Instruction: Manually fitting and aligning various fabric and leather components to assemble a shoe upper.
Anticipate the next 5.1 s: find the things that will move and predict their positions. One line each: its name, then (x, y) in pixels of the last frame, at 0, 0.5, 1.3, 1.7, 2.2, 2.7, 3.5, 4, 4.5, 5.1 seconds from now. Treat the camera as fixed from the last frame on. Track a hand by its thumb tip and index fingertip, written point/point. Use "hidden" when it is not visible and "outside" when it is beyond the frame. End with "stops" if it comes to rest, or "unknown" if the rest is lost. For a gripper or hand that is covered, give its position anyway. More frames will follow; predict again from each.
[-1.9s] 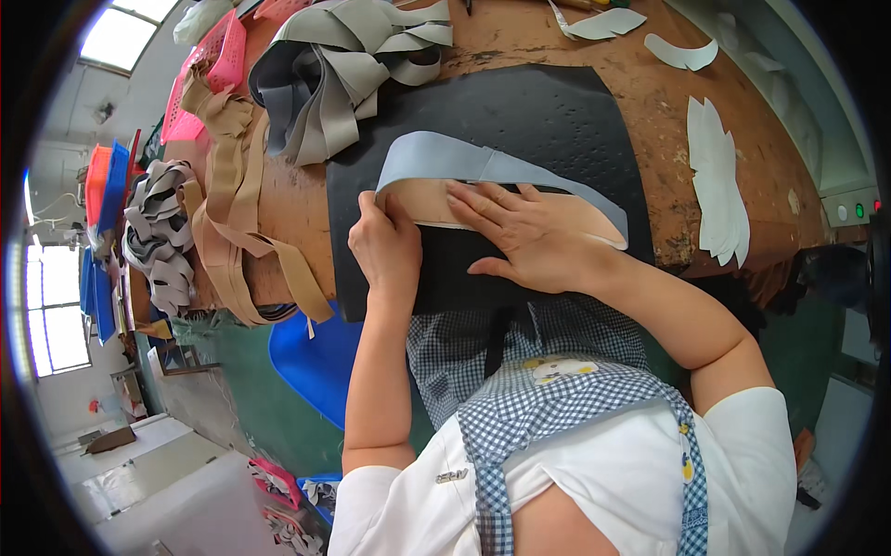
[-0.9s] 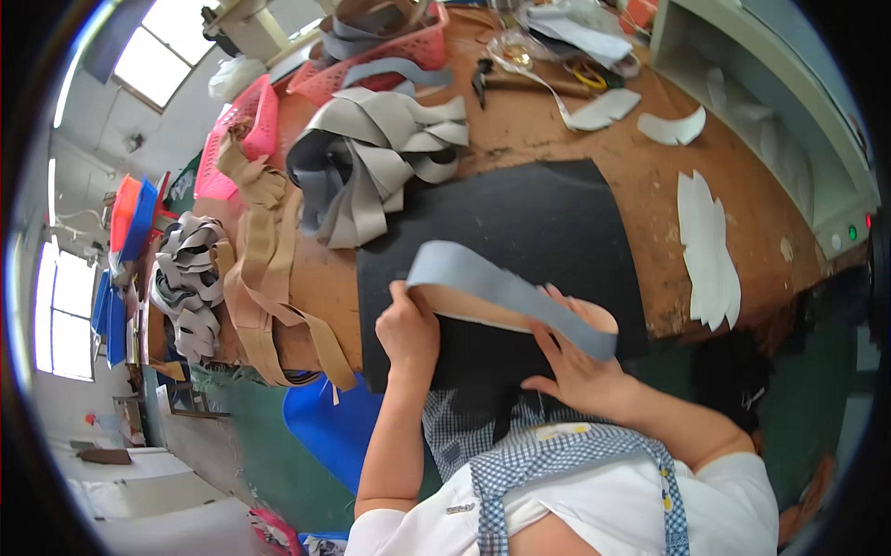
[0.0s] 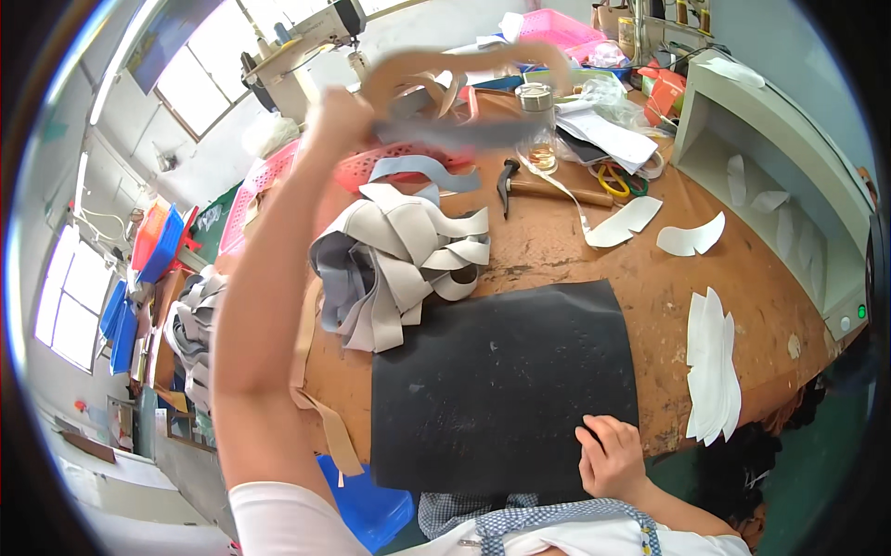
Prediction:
blue and tan fabric loop: (466, 95) (420, 101) stops
blue-grey fabric strip: (422, 165) (422, 165) (454, 132) (440, 156) stops
pile of grey and cream fabric loops: (390, 261) (390, 261) (390, 261) (399, 267) (387, 268) (365, 276) (322, 276) (336, 285) stops
small bunch of grey and cream loops: hidden hidden hidden hidden hidden hidden (504, 226) (511, 275) (464, 247) (447, 255)
grey and cream fabric loop: hidden hidden hidden hidden hidden hidden hidden (619, 322) (734, 364) (731, 349)
grey and cream fabric loop: hidden hidden hidden hidden hidden hidden hidden hidden (591, 316) (611, 336)
left hand: (374, 126)/(364, 125) (423, 165)/(433, 139) (459, 151)/(443, 124) (401, 277)/(383, 225) (352, 253)/(338, 210) (292, 266)/(285, 238) (292, 220)/(282, 191) (521, 311)/(526, 250) (416, 237)/(419, 224) (607, 343)/(615, 302)
right hand: (592, 449)/(586, 431) (590, 457)/(584, 437) (581, 456)/(578, 434) (579, 412)/(574, 404) (402, 212)/(415, 178) (483, 207)/(489, 206) (616, 150)/(602, 139) (671, 302)/(658, 284) (803, 307)/(794, 287) (791, 281)/(782, 258)

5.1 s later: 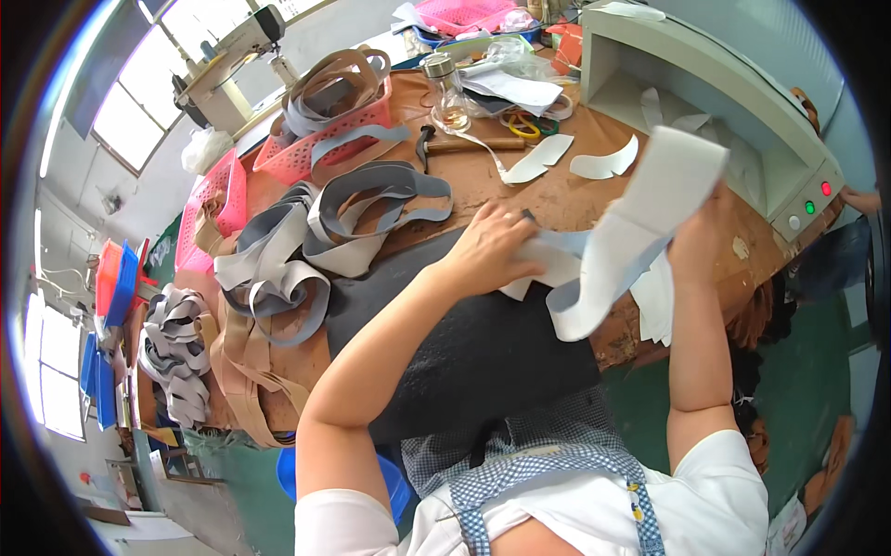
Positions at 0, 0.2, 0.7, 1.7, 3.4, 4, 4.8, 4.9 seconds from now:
grey and cream fabric loop: (640, 222) (656, 204) (438, 263) (522, 161) (525, 152) stops
grey and cream fabric loop: (543, 261) (485, 309) (448, 395) (431, 381) (468, 311) (392, 329) (418, 324) (418, 324)
stack of white cut pieces: (654, 299) (654, 299) (654, 299) (654, 299) (654, 299) (666, 269) (685, 265) (682, 261)
left hand: (533, 261)/(533, 223) (485, 295)/(480, 301) (406, 366)/(418, 363) (341, 378)/(366, 362) (517, 350)/(509, 325) (328, 287)/(316, 257) (635, 338)/(639, 298) (631, 335)/(636, 298)
right hand: (702, 165)/(689, 150) (728, 134)/(711, 124) (492, 177)/(503, 163) (468, 119)/(489, 115) (523, 399)/(515, 410) (669, 300)/(687, 295) (662, 317)/(664, 305) (662, 319)/(665, 302)

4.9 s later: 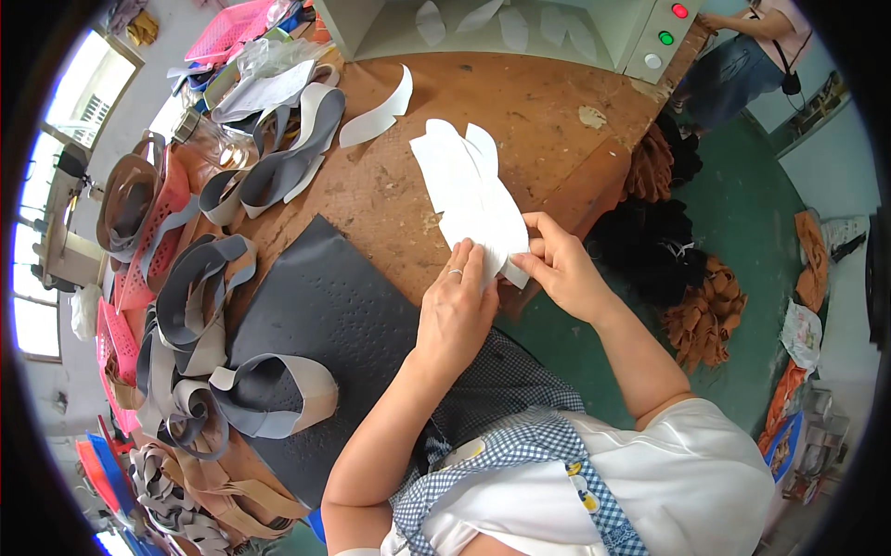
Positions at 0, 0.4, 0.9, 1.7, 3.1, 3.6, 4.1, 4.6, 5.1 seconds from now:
stack of white cut pieces: (471, 202) (473, 200) (484, 217) (454, 224) (421, 209) (405, 193) stops
left hand: (490, 287)/(473, 246) (462, 280)/(456, 249) (425, 267)/(419, 242) (465, 268)/(451, 264) (408, 215)/(375, 188) (412, 266)/(371, 247) (429, 321)/(406, 299) (357, 340)/(363, 322) (337, 333)/(325, 294)
right hand: (515, 254)/(513, 230) (511, 255)/(501, 224) (513, 259)/(491, 224) (465, 249)/(460, 229) (581, 238)/(561, 198) (469, 262)/(461, 265) (417, 294)/(413, 292) (367, 327)/(366, 328) (362, 334)/(364, 321)

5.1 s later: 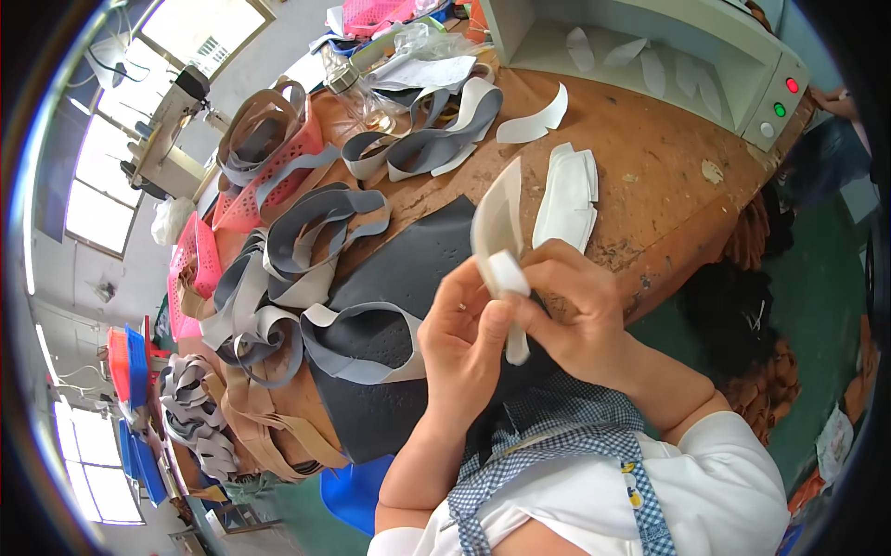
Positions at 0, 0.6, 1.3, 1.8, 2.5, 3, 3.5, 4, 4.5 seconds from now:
white notched piece: hidden hidden hidden (612, 268) (602, 429) (632, 171) stops
white notched piece: hidden hidden hidden hidden hidden hidden (544, 242) (527, 284) (682, 173)
white notched piece: hidden hidden (394, 259) (575, 257) (502, 232) (507, 243) (539, 226) (423, 289) (543, 318)
left hand: (491, 292)/(483, 257) (443, 250)/(467, 256) (333, 225)/(360, 210) (570, 194)/(573, 206) (455, 188)/(463, 201) (456, 187)/(471, 207) (549, 280)/(522, 243) (356, 295)/(366, 290) (427, 291)/(439, 290)
right hand: (513, 298)/(518, 287) (504, 261)/(507, 265) (713, 166)/(705, 157) (619, 218)/(614, 217) (624, 409)/(624, 398) (629, 197)/(628, 169) (561, 270)/(549, 261) (621, 273)/(602, 260) (715, 188)/(725, 178)

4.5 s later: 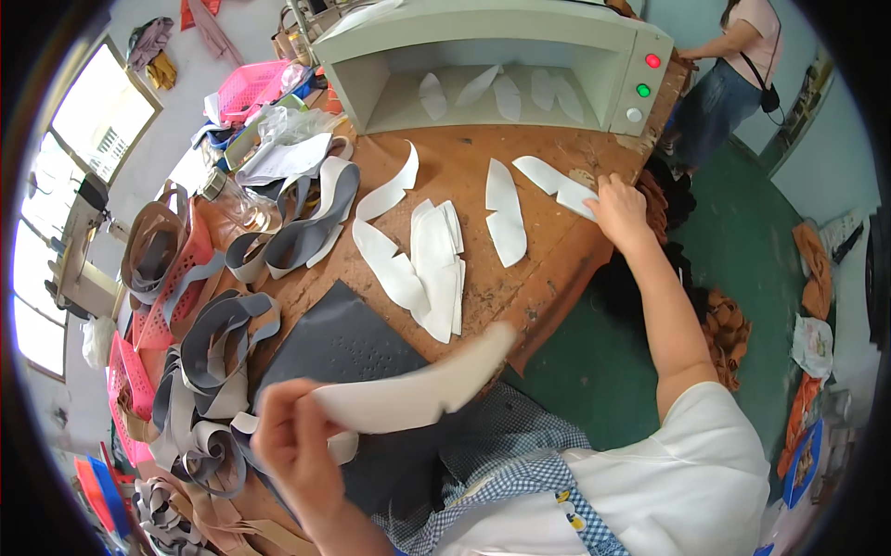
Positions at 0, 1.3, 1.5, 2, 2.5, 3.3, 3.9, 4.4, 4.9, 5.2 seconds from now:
grey and cream fabric loop: (334, 445) (334, 445) (334, 445) (334, 445) (334, 445) (334, 445) (334, 445) (294, 444) stops
white notched piece: (557, 186) hidden hidden (575, 176) stops
white curved piece: (432, 95) (432, 95) (432, 95) (419, 91) (399, 373) (381, 405) (378, 403) (352, 421) (343, 424) (342, 424)
left hand: (305, 398)/(316, 393) (416, 349)/(416, 343) (419, 341)/(421, 335) (430, 337)/(424, 329) (414, 356)/(350, 316) (366, 481)/(378, 476) (340, 459)/(330, 459) (328, 454)/(333, 438) stops
right hand: (589, 194)/(598, 180) (420, 85)/(426, 83) (447, 73)/(453, 72) (424, 64)/(428, 56) (390, 328)/(367, 310) (388, 389)/(372, 381) (370, 416)/(354, 395) (348, 441)/(329, 413) (339, 442)/(322, 417) (337, 445)/(321, 420)

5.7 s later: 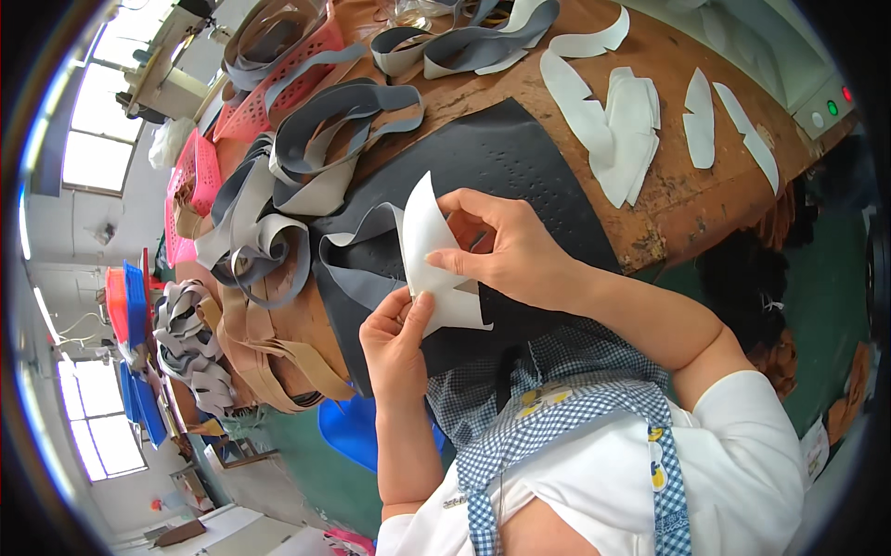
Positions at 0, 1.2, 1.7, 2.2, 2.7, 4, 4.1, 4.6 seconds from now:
grey and cream fabric loop: (373, 257) (373, 272) (381, 277) (404, 243) (436, 183) (458, 208) (463, 205) (467, 210)
white curved piece: (434, 261) (438, 272) (432, 289) (429, 282) (443, 228) (457, 267) (458, 264) (479, 278)
left hand: (425, 296)/(427, 282) (449, 306)/(435, 273) (443, 330)/(424, 292) (422, 326)/(409, 307) (432, 275)/(401, 273) (461, 266)/(446, 246) (463, 262)/(446, 243) (480, 264)/(465, 248)
right hand: (438, 259)/(435, 227) (430, 249)/(426, 208) (439, 215)/(448, 207) (481, 196)/(497, 146) (469, 262)/(457, 237) (490, 293)/(478, 272) (493, 299)/(479, 277) (503, 308)/(489, 293)

